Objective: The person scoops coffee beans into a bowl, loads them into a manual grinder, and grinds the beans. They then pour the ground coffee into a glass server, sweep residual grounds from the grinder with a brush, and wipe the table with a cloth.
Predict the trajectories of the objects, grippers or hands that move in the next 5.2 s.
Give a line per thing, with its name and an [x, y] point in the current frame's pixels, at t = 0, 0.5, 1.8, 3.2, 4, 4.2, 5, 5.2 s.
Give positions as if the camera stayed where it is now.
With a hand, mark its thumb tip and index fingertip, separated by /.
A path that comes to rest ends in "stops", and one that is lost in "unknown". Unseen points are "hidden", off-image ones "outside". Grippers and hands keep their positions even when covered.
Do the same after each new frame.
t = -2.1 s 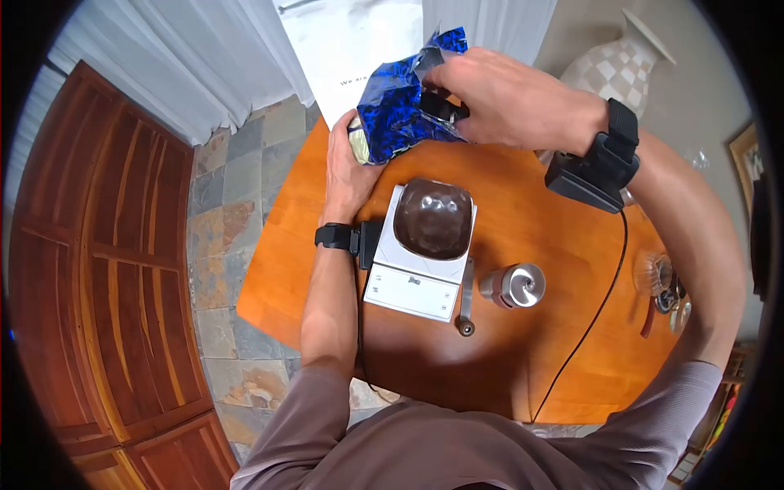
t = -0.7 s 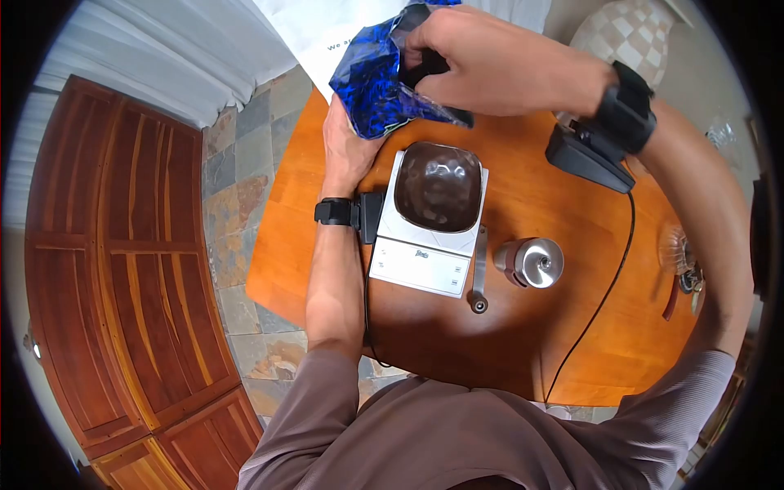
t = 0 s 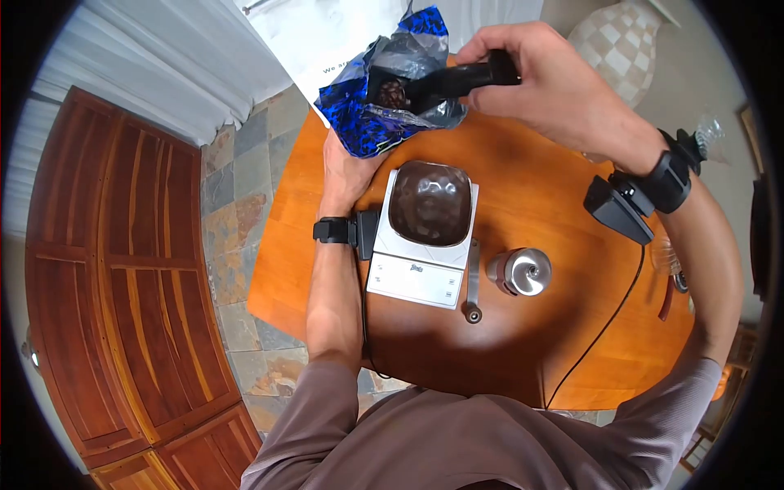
blue foil coffee bag: [374, 100] [374, 107] [379, 98] [401, 102] [401, 89] [401, 89] [401, 101] [402, 107]
black coffee scoop: [448, 83] [454, 104] [485, 100] [483, 204] [563, 77] [508, 38] hidden hidden
right hand: [477, 92]/[471, 71] [480, 121]/[477, 99] [542, 136]/[530, 94] [536, 248]/[513, 209] [663, 193]/[648, 77] [603, 82]/outside [411, 15]/[433, 40] [414, 47]/[440, 65]

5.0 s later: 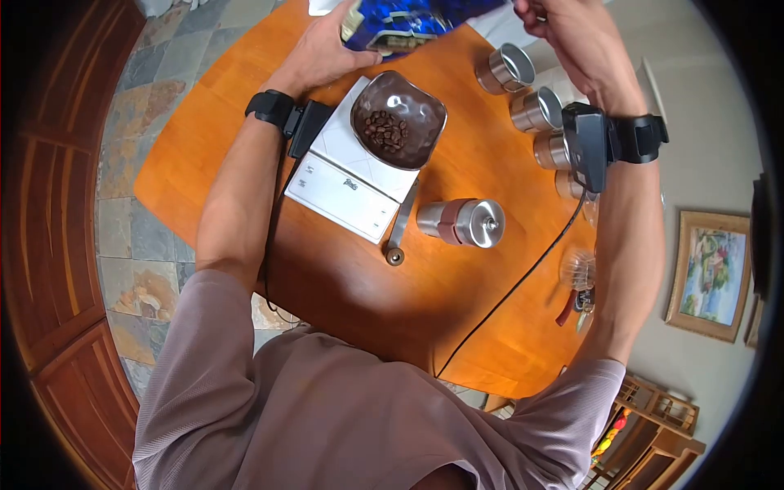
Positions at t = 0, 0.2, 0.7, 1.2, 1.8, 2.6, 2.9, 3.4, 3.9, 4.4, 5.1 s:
blue foil coffee bag: [410, 21] [424, 22] [409, 12] outside outside outside outside outside outside outside outside
left hand: [377, 61]/[375, 20] [384, 60]/[380, 16] [375, 56]/[368, 17] outside outside [457, 7]/outside [479, 19]/outside outside [502, 29]/outside [501, 49]/outside [492, 43]/outside
right hand: outside outside/[499, 7] outside unknown

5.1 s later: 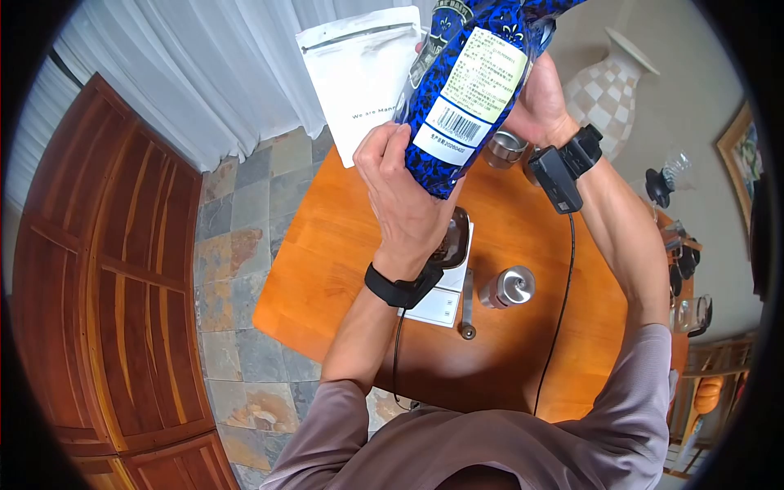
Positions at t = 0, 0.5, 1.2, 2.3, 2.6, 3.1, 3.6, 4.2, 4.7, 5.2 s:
blue foil coffee bag: [472, 83] [480, 87] [488, 73] [504, 80] [507, 74] [507, 73] [499, 85] [490, 98] [491, 105] [489, 108]
right hand: [512, 21]/[457, 27] [523, 28]/[466, 30] [512, 30]/[458, 31] [531, 34]/[486, 36] [531, 29]/[485, 30] [533, 25]/[486, 24] [527, 22]/[469, 23] [526, 14]/[488, 18] [525, 23]/[487, 30] [522, 32]/[483, 38]

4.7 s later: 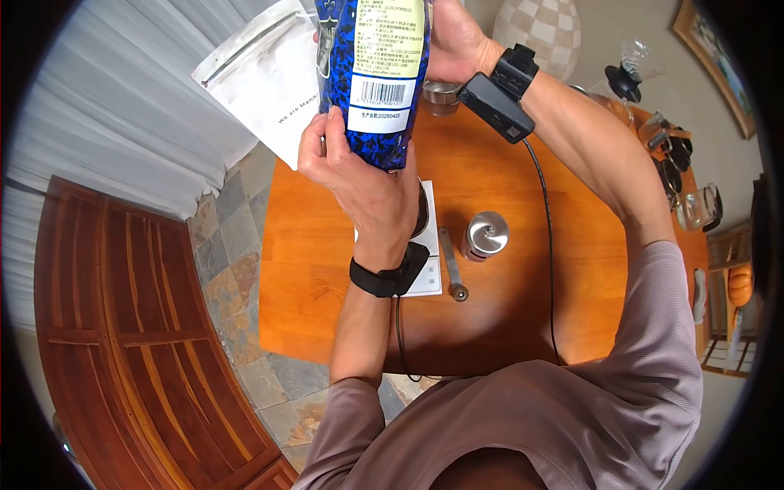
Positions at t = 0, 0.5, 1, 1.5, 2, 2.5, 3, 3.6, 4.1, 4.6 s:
blue foil coffee bag: [377, 64] [381, 67] [384, 69] [393, 71] [388, 69] [384, 70] [380, 69] [367, 73] [345, 71] [347, 70]
left hand: [399, 132]/[334, 105] [395, 140]/[338, 107] [399, 139]/[341, 106] [404, 143]/[347, 106] [402, 141]/[342, 105] [400, 139]/[339, 104] [396, 139]/[334, 106] [377, 137]/[320, 102] [352, 142]/[298, 106] [348, 145]/[299, 105]
right hand: outside outside/[347, 1] outside/[350, 4] outside/[358, 6] outside/[353, 8] outside/[349, 7] outside/[347, 10] outside/[343, 1] outside outside/[332, 2]

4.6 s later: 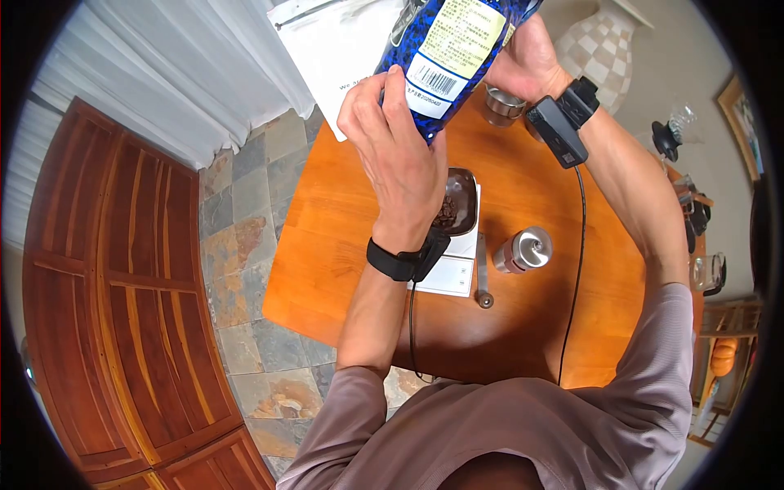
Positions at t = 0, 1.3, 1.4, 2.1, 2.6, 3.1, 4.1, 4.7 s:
blue foil coffee bag: [451, 51] [453, 48] [454, 46] [457, 50] [425, 55] [387, 78] [374, 113] [374, 113]
left hand: [425, 125]/[401, 67] [440, 122]/[421, 66] [440, 121]/[421, 66] [442, 121]/[418, 65] [413, 122]/[374, 70] [390, 148]/[365, 112] [351, 149]/[321, 146] [449, 257]/[445, 262]
right hand: outside outside outside outside outside/[436, 3] [451, 44]/[424, 66] [560, 186]/[544, 183] [566, 274]/[556, 263]

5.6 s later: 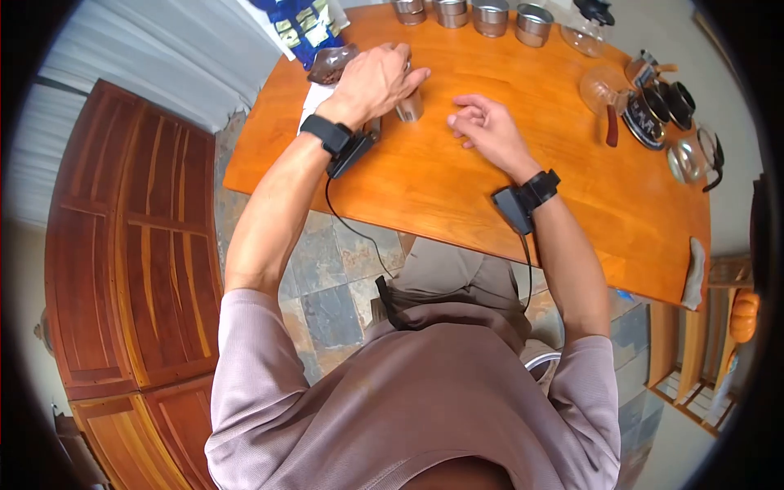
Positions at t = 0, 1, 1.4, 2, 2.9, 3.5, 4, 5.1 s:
steel manual grinder with brown band: [409, 103] [461, 115] [459, 116] [463, 114] [461, 118] [452, 98] stops
round steel grinder lid: [403, 67] [359, 122] [356, 169] stops
left hand: [422, 76]/[399, 64] [370, 84]/[372, 117] [360, 151]/[365, 162] [355, 154]/[337, 142] [157, 320]/[131, 314] [140, 273]/[101, 251] [148, 307]/[114, 293] [163, 317]/[137, 309]
right hand: [448, 121]/[451, 106] [433, 126]/[446, 103] [432, 131]/[444, 110] [436, 138]/[443, 104] [436, 148]/[445, 100] [672, 240]/[468, 173] [553, 323]/[432, 229] [738, 165]/[730, 157]

